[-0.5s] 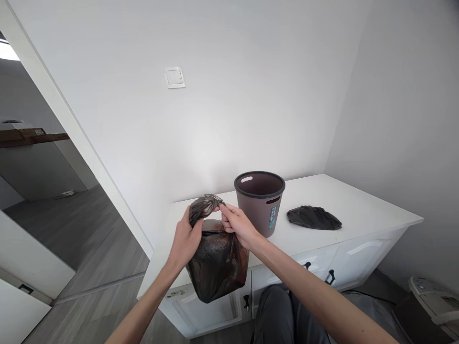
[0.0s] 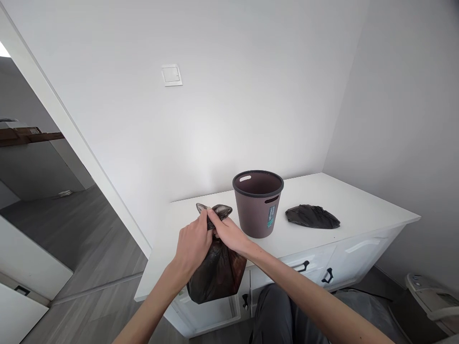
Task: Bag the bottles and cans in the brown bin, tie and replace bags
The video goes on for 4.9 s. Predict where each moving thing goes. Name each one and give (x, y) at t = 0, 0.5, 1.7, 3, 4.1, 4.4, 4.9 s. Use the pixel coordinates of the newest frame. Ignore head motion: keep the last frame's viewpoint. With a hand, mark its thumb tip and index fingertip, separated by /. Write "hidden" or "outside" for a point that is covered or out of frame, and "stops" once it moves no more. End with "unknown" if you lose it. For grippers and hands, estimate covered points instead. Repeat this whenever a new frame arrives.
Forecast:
filled black trash bag: (217, 268) (214, 266) (220, 264) (218, 268) (336, 268) (321, 191) (298, 180)
left hand: (205, 228)/(211, 223) (210, 227)/(204, 240) (217, 207)/(217, 217) (200, 211)/(201, 221) (204, 227)/(203, 230) (207, 233)/(206, 237) (206, 235)/(206, 238)
right hand: (206, 216)/(206, 228) (213, 202)/(215, 223) (224, 218)/(216, 221) (233, 243)/(241, 253) (334, 217)/(328, 217) (336, 169)/(331, 171) (301, 169)/(300, 167)

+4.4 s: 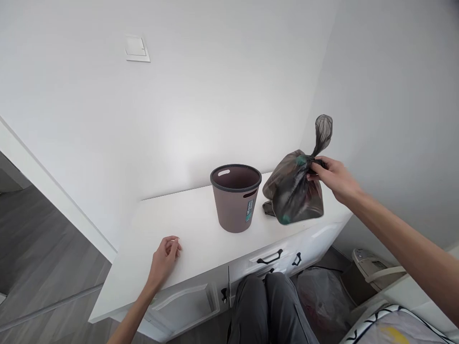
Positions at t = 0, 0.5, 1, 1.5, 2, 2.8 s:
filled black trash bag: (294, 186) (274, 176) stops
empty black bin liner: (268, 208) (268, 208) (268, 208) (285, 198) (285, 214) (268, 278)
left hand: (180, 237)/(180, 241) (180, 238)/(180, 242) (182, 237)/(181, 240) (185, 236)/(182, 237) (186, 237)/(184, 240) (256, 259)/(253, 268)
right hand: (307, 165)/(303, 167) (277, 166)/(275, 163) (274, 172)/(274, 169) (277, 201)/(288, 193) (271, 220)/(271, 213) (270, 261)/(259, 263)

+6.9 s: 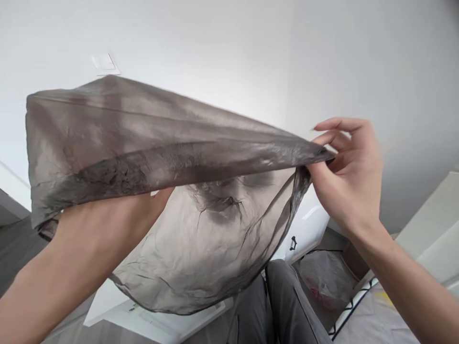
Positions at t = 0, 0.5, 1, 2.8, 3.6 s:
empty black bin liner: (194, 186) (201, 202) (188, 160) (214, 178) (215, 184)
right hand: (300, 150)/(316, 133) (280, 162)/(289, 137) (217, 168)/(207, 151) (233, 166)/(228, 169) (245, 205)/(240, 204)

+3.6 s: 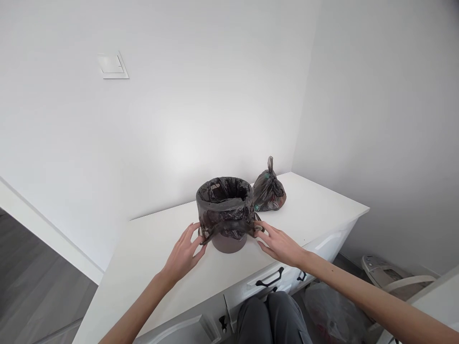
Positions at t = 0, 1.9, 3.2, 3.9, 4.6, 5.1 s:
brown plastic bin: (227, 216) (224, 219) (304, 199) (312, 197) stops
empty black bin liner: (227, 209) (223, 219) (305, 195) (313, 194) stops
left hand: (203, 243)/(204, 243) (186, 267)/(189, 253) (186, 272)/(188, 257) (188, 280)/(189, 261) (194, 270)/(193, 252) (196, 267)/(194, 249)
right hand: (260, 240)/(255, 237) (204, 214)/(213, 213) (311, 195)/(316, 194) (267, 244)/(265, 243) (261, 232)/(262, 238) (261, 225)/(261, 233)

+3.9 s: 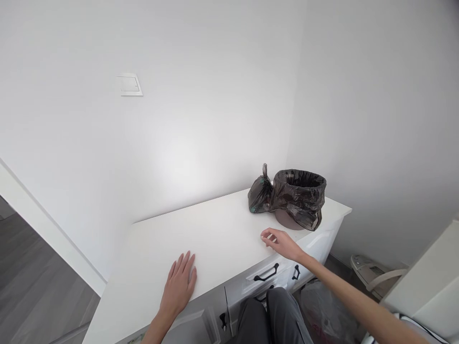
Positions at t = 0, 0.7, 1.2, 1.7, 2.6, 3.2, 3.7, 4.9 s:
filled black trash bag: (261, 194) (261, 194) (261, 194) (261, 194) (261, 194) (263, 193) (261, 198) (214, 256)
left hand: (196, 271)/(195, 255) (200, 263)/(199, 248) (201, 260)/(200, 245) (202, 261)/(201, 245) (202, 261)/(200, 247) (200, 261)/(199, 249) (199, 263)/(198, 251) (213, 229)/(215, 227)
right hand: (264, 237)/(263, 237) (259, 229)/(260, 235) (259, 223)/(259, 230) (259, 224)/(260, 231) (260, 226)/(260, 232) (258, 198)/(258, 192) (258, 190)/(262, 183) (232, 229)/(222, 234)

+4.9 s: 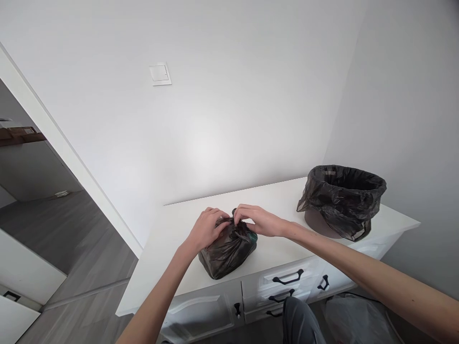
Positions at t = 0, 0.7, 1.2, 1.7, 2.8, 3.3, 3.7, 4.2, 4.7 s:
orange soda can: hidden hidden (228, 239) (228, 239) (231, 228) (163, 240) (167, 237) stops
left hand: (229, 222)/(231, 220) (201, 204)/(200, 208) (213, 214)/(208, 206) (224, 270)/(226, 273) (228, 232)/(223, 217) (171, 239)/(149, 236) unknown
right hand: (249, 224)/(238, 228) (246, 226)/(253, 228) (268, 216)/(262, 222) (277, 273)/(269, 273) (259, 239)/(254, 235) (258, 240)/(255, 237) (257, 241)/(254, 237) (252, 262)/(250, 237) (262, 245)/(257, 243)

